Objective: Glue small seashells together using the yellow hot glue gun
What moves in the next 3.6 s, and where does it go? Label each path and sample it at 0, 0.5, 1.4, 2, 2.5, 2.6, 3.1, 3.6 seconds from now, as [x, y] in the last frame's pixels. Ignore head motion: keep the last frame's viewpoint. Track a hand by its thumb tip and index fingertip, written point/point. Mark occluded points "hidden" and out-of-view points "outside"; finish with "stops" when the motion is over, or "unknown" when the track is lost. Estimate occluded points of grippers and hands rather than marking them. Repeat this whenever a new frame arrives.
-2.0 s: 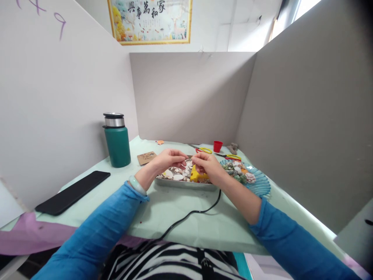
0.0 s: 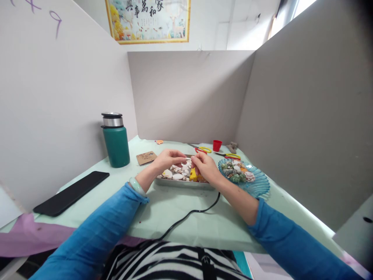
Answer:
yellow hot glue gun: [195, 175] [199, 175] [205, 144] [201, 153] stops
small flat white seashell: [188, 158] [180, 155] [175, 149] [178, 149] stops
left hand: [188, 160]/[186, 159] [182, 155]/[181, 156] [177, 150]/[175, 150] [179, 150]/[178, 150] stops
right hand: [192, 157]/[194, 163] [195, 169]/[201, 165] [200, 152]/[201, 152] [193, 163]/[193, 162] stops

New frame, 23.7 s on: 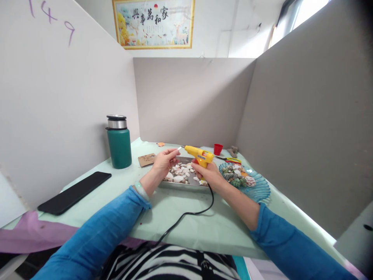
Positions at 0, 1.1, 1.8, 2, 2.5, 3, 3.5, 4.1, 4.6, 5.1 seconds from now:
yellow hot glue gun: [202, 156] [201, 156] [197, 173] [197, 178] stops
small flat white seashell: [179, 149] [178, 148] [175, 145] [174, 144] [171, 142] [172, 143] [179, 147] [182, 148] [185, 152] [184, 151]
small brown speckled seashell: hidden hidden hidden hidden hidden [182, 154] [189, 151] [190, 152] [187, 155] [185, 155]
left hand: [180, 151]/[178, 151] [180, 151]/[178, 151] [174, 147]/[173, 148] [172, 147]/[171, 148] [170, 145]/[168, 146] [171, 145]/[170, 146] [178, 149]/[177, 149] [180, 152]/[179, 151] [184, 155]/[185, 154] [182, 154]/[183, 153]
right hand: [192, 164]/[193, 163] [192, 165]/[193, 164] [196, 180]/[199, 174] [197, 176]/[198, 171] [171, 168]/[166, 168] [183, 154]/[182, 153] [192, 154]/[191, 150] [192, 150]/[190, 149] [188, 151]/[188, 154] [184, 155]/[183, 155]

